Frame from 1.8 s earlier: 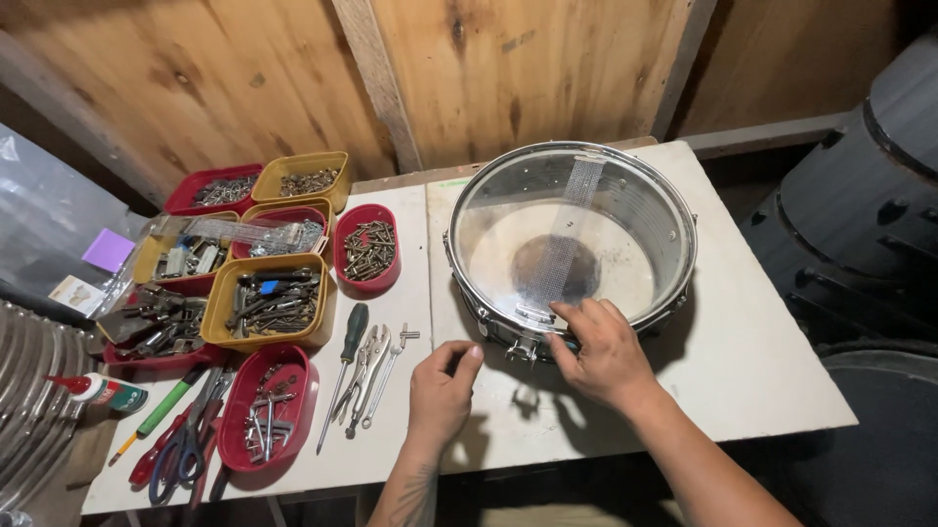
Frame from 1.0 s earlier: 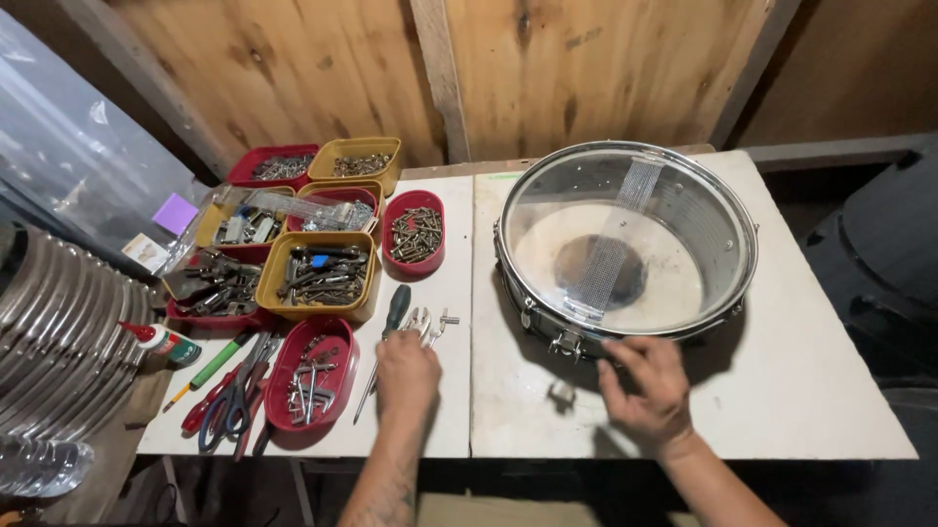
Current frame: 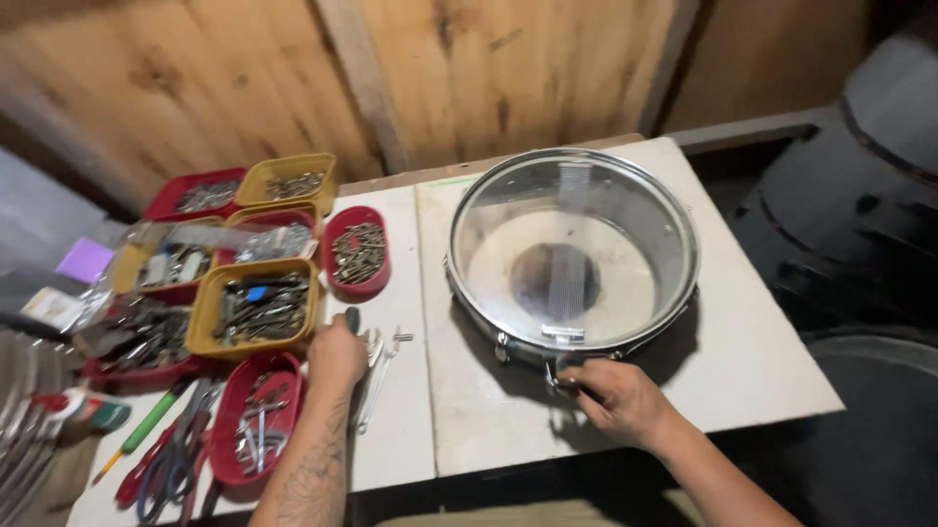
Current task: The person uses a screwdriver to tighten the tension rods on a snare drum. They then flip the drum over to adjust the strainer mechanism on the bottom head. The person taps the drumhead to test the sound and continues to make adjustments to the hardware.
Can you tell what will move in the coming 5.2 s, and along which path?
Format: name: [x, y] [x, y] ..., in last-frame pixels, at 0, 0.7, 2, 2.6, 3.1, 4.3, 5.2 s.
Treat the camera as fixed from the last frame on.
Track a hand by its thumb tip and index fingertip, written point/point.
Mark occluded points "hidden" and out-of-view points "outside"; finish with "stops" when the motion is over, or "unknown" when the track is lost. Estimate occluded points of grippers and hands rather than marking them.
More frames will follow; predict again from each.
snare drum with clear head: [573, 256] [592, 284] stops
green and yellow screwdriver: [349, 337] [420, 271] [587, 298] [607, 293] [602, 296] [611, 293] [629, 295]
left hand: [363, 332]/[343, 324] [414, 271]/[370, 215] [572, 280]/[557, 218] [592, 278]/[586, 218] [614, 271]/[569, 228] [607, 254]/[581, 209] [622, 258]/[619, 216]
right hand: [574, 389]/[560, 378] [638, 440]/[641, 416] [643, 434]/[641, 424] [655, 433]/[648, 426] [650, 435]/[641, 428] [646, 437]/[650, 430] [651, 436]/[650, 430]

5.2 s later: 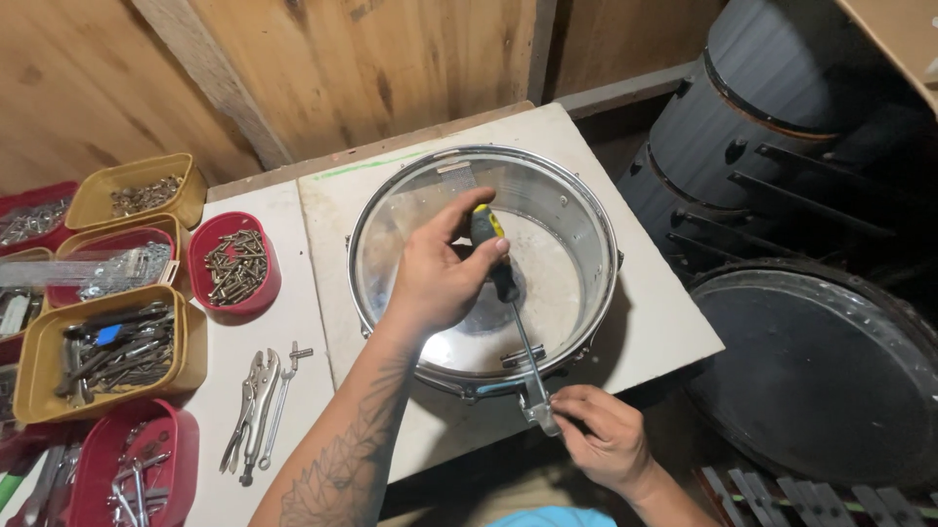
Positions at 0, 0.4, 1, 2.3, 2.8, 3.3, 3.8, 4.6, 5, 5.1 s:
snare drum with clear head: [482, 271] [481, 272] [480, 274] [489, 269] [482, 271] [482, 271] [481, 258] [486, 231] [480, 266] [479, 265]
green and yellow screwdriver: [504, 285] [500, 288] [503, 298] [192, 451] [246, 410] stops
left hand: [501, 243]/[495, 197] [521, 240]/[482, 195] [492, 230]/[493, 205] [156, 500]/[141, 516] [237, 455]/[221, 452] [412, 406]/[401, 394] [416, 343]/[391, 344] [372, 269]/[365, 270] [331, 255]/[321, 247] [336, 301]/[323, 288]
right hand: [555, 413]/[554, 407] [540, 422]/[539, 416] [543, 433]/[539, 427] [534, 404]/[570, 419] [549, 424]/[555, 408] [547, 400]/[551, 384] [511, 396]/[517, 368] [526, 287]/[530, 278] [517, 372]/[521, 350] [568, 334]/[574, 314]

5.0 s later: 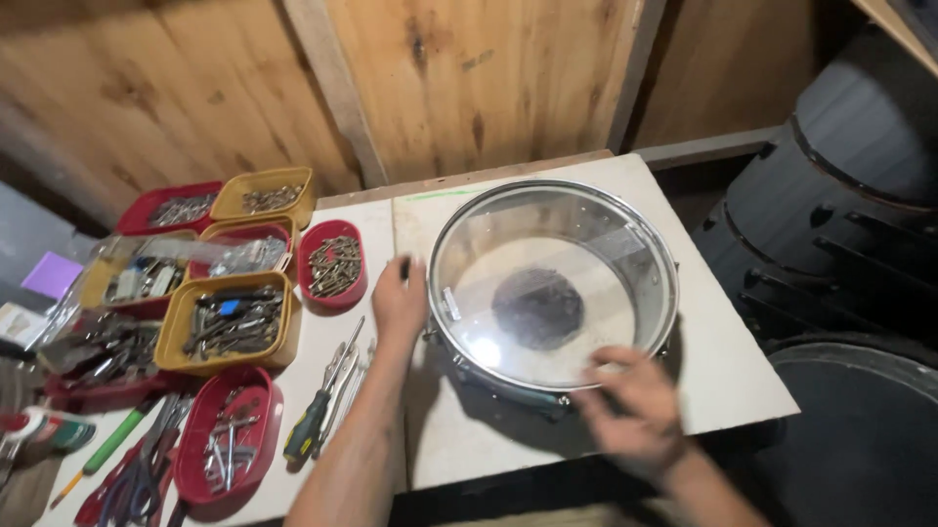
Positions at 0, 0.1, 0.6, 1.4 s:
snare drum with clear head: [553, 293] [550, 293] [561, 292] [570, 282]
green and yellow screwdriver: [322, 395] [322, 395] [322, 395] [304, 409]
left hand: [419, 269]/[409, 261] [418, 308]/[406, 297] [398, 437]/[394, 431] [309, 431]/[297, 415]
right hand: [583, 393]/[589, 372] [634, 365]/[642, 347] [636, 381]/[645, 352] [569, 379]/[600, 381]

